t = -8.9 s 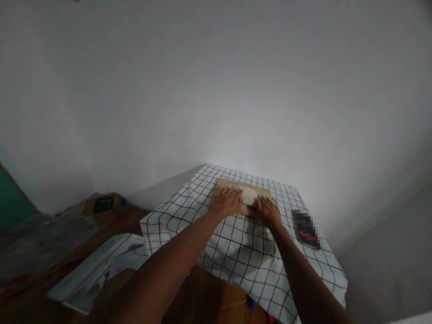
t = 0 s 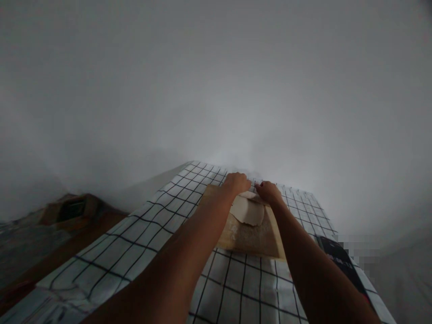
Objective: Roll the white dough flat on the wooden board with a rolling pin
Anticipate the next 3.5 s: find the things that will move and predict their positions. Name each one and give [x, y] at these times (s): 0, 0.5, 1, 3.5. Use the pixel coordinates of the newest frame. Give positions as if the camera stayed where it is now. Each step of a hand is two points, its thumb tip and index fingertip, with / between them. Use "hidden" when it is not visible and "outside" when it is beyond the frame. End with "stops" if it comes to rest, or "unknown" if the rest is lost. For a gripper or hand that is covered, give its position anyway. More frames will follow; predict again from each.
wooden rolling pin: [250, 195] [251, 201] [247, 222] [248, 193]
right hand: [257, 186]/[259, 190] [261, 198]/[260, 199] [255, 219]/[255, 211] [257, 184]/[260, 187]

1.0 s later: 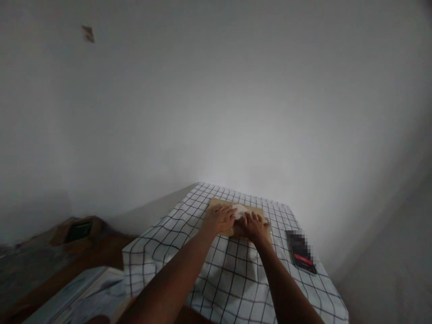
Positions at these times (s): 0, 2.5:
wooden rolling pin: [240, 221] [241, 205]
left hand: [234, 216]/[236, 210] [237, 194]/[233, 195]
right hand: [244, 217]/[245, 215] [247, 199]/[250, 201]

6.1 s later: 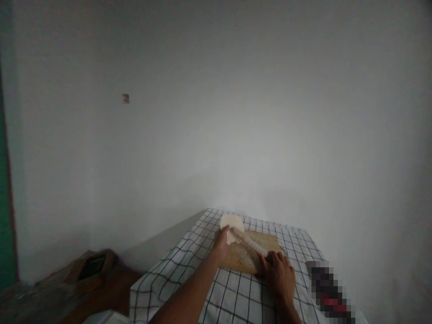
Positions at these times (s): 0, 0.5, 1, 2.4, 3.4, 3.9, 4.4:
wooden rolling pin: [252, 244] [253, 245] [254, 244] [264, 237] stops
flat white dough: [232, 227] [233, 226] [235, 227] [240, 237] stops
left hand: [231, 224]/[232, 225] [231, 223]/[233, 226] [236, 226]/[235, 225] [239, 236]/[236, 231] unknown
right hand: [264, 257]/[268, 260] [263, 256]/[268, 260] [263, 258]/[267, 261] [271, 248]/[274, 263] stops

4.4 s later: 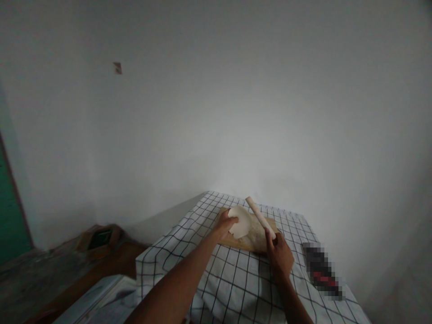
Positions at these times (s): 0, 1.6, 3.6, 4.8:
wooden rolling pin: [261, 219] [261, 220] [273, 218] [272, 217]
flat white dough: [239, 221] hidden [248, 227] [247, 229]
right hand: [268, 230]/[271, 243] [267, 230]/[271, 243] [278, 230]/[275, 243] [277, 230]/[275, 243]

